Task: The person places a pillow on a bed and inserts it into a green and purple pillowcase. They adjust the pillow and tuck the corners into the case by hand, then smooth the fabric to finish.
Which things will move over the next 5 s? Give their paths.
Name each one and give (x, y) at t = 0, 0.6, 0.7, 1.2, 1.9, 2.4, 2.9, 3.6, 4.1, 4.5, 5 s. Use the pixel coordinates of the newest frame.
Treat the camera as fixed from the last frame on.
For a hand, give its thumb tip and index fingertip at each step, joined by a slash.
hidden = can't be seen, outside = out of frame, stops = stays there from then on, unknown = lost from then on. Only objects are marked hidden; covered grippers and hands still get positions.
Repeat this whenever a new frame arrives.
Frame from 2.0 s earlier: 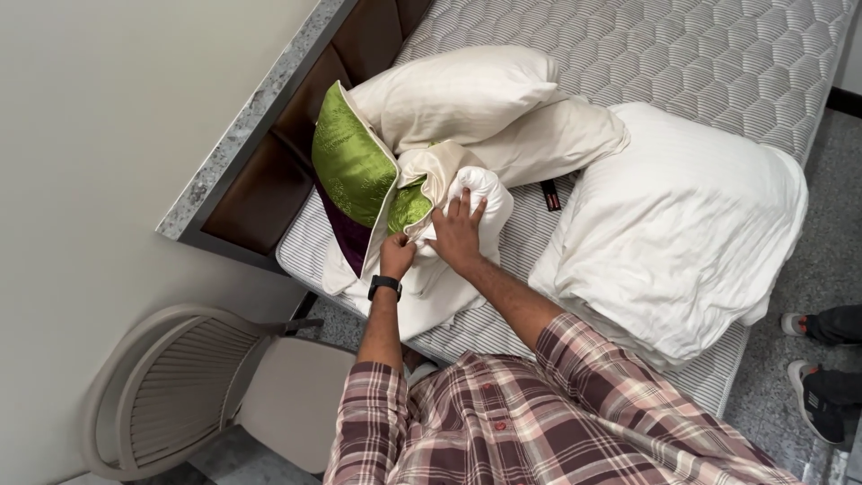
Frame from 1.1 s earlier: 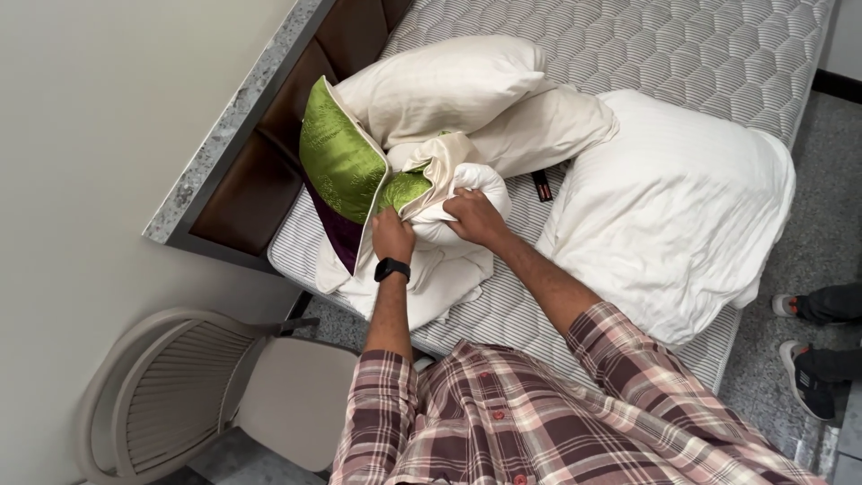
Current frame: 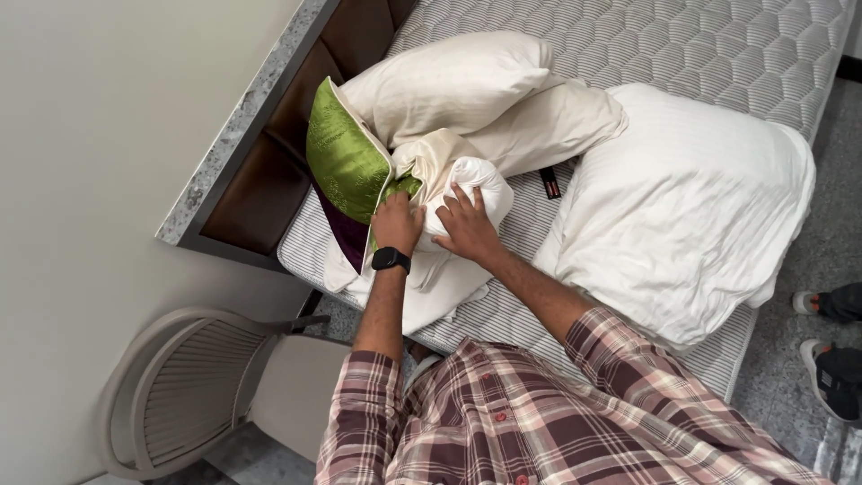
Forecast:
small white cushion insert: (470, 202) (442, 209) (440, 212) (440, 219) (416, 250) (430, 260) (447, 221) (438, 248) (438, 252) (436, 252) (435, 261)
green and purple pillowcase: (418, 168) (406, 173) (403, 173) (405, 175) (396, 197) (400, 209) (409, 171) (410, 183) stops
left hand: (424, 209)/(408, 198) (394, 216)/(385, 216) (393, 217)/(383, 216) (399, 216)/(380, 215) (400, 210)/(366, 188) (394, 206)/(390, 201) (406, 201)/(403, 185) (392, 192)/(390, 197) (398, 200)/(383, 189) (428, 217)/(392, 177) (421, 222)/(410, 179)
right hand: (434, 239)/(442, 211) (436, 213)/(441, 182) (439, 209)/(457, 164) (439, 222)/(447, 194) (399, 298)/(384, 260) (433, 247)/(443, 203) (445, 180)/(484, 134) (445, 223)/(449, 192) (445, 227)/(452, 200) (438, 228)/(452, 198) (441, 225)/(448, 190)

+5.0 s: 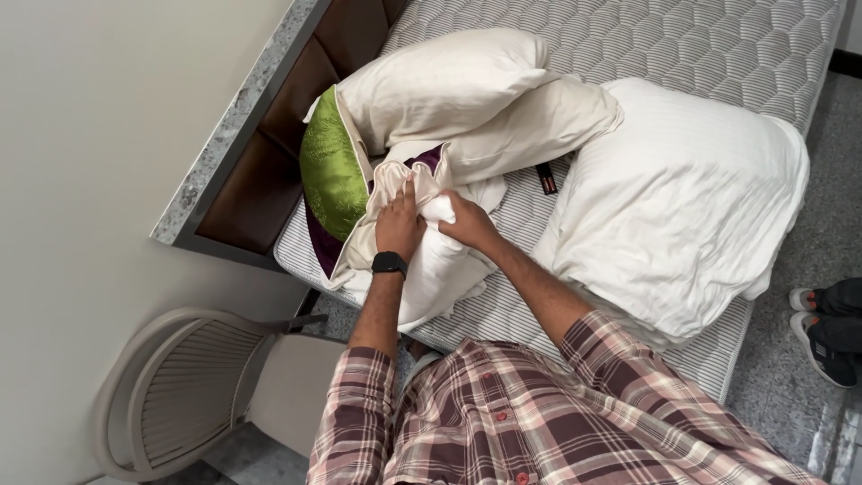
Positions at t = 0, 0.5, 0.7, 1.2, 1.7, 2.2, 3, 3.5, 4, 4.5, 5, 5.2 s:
small white cushion insert: (432, 259) (426, 256) (431, 254) (443, 212) (450, 213) (446, 217) (450, 223) (444, 221) (447, 221) (452, 226) (457, 230) (464, 231)
green and purple pillowcase: (404, 185) (407, 184) (409, 184) (395, 160) (399, 175) (398, 180) (399, 182) (391, 187) (381, 189) (382, 191) (378, 195) (377, 195)
left hand: (418, 220)/(406, 177) (390, 210)/(388, 186) (397, 212)/(395, 208) (402, 196)/(388, 190) (424, 215)/(408, 176) (414, 217)/(396, 176) (405, 213)/(393, 196) (394, 206)/(382, 187) (376, 209)/(367, 194) (374, 211)/(364, 200) (373, 212)/(362, 206) (373, 211)/(362, 207)
right hand: (438, 223)/(444, 188) (447, 231)/(437, 211) (434, 221)/(447, 201) (448, 188)/(448, 165) (439, 222)/(436, 192) (444, 225)/(430, 194) (464, 236)/(446, 222) (462, 228)/(450, 217) (454, 222)/(441, 216) (471, 227)/(442, 221) (480, 222)/(454, 215) (481, 216)/(460, 208)

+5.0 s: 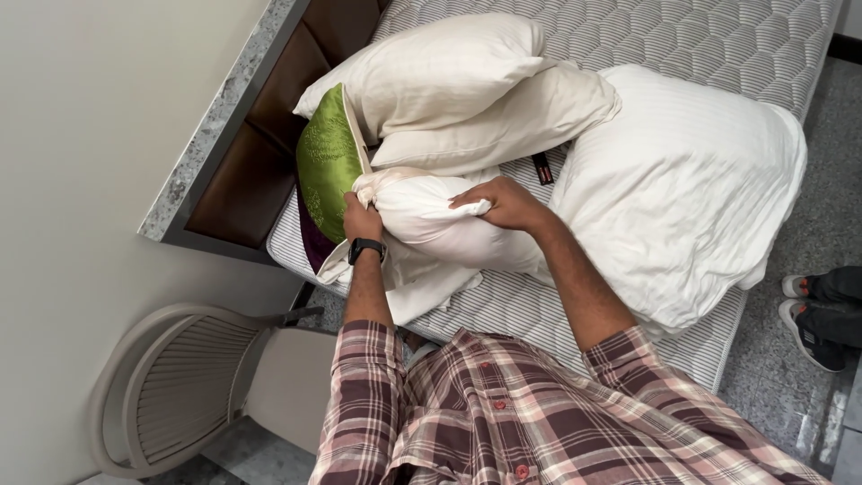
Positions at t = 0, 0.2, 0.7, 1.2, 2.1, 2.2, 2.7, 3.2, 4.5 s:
small white cushion insert: (451, 222) (458, 223) (490, 187) (515, 192) (528, 193) stops
green and purple pillowcase: (372, 187) (371, 188) (386, 232) (398, 224) (430, 223) (429, 229) (445, 242) (400, 183) (433, 183)
left hand: (367, 204)/(356, 198) (368, 203)/(356, 199) (347, 217)/(335, 211) (366, 192)/(357, 190) (402, 171)/(409, 169) (398, 169)/(407, 178) (374, 174)/(378, 174) (285, 129)/(281, 115) (358, 131)/(354, 123)
right hand: (476, 214)/(449, 208) (476, 208)/(455, 200) (539, 157)/(533, 141) (586, 160)/(606, 144) (443, 207)/(431, 195) (438, 219)/(423, 213) (434, 227)/(425, 212) (485, 168)/(480, 144) (508, 121)/(503, 108)

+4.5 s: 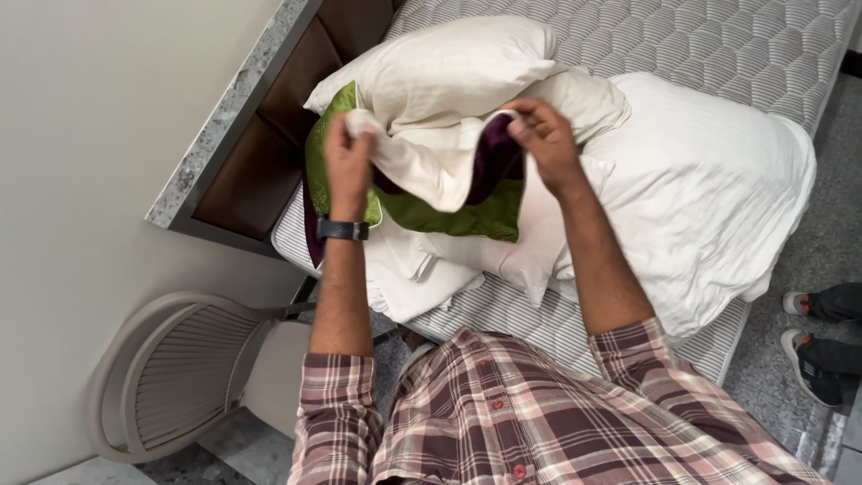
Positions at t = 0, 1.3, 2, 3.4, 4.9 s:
green and purple pillowcase: (438, 182) (466, 198) (469, 189) (451, 179) (453, 147)
left hand: (365, 127)/(362, 120) (437, 179)/(447, 146) (423, 177)/(409, 173) (394, 145)/(406, 148) (401, 144)/(385, 115)
right hand: (515, 122)/(510, 109) (472, 140)/(467, 128) (499, 125)/(499, 117) (499, 141)/(493, 124) (489, 120)/(501, 75)

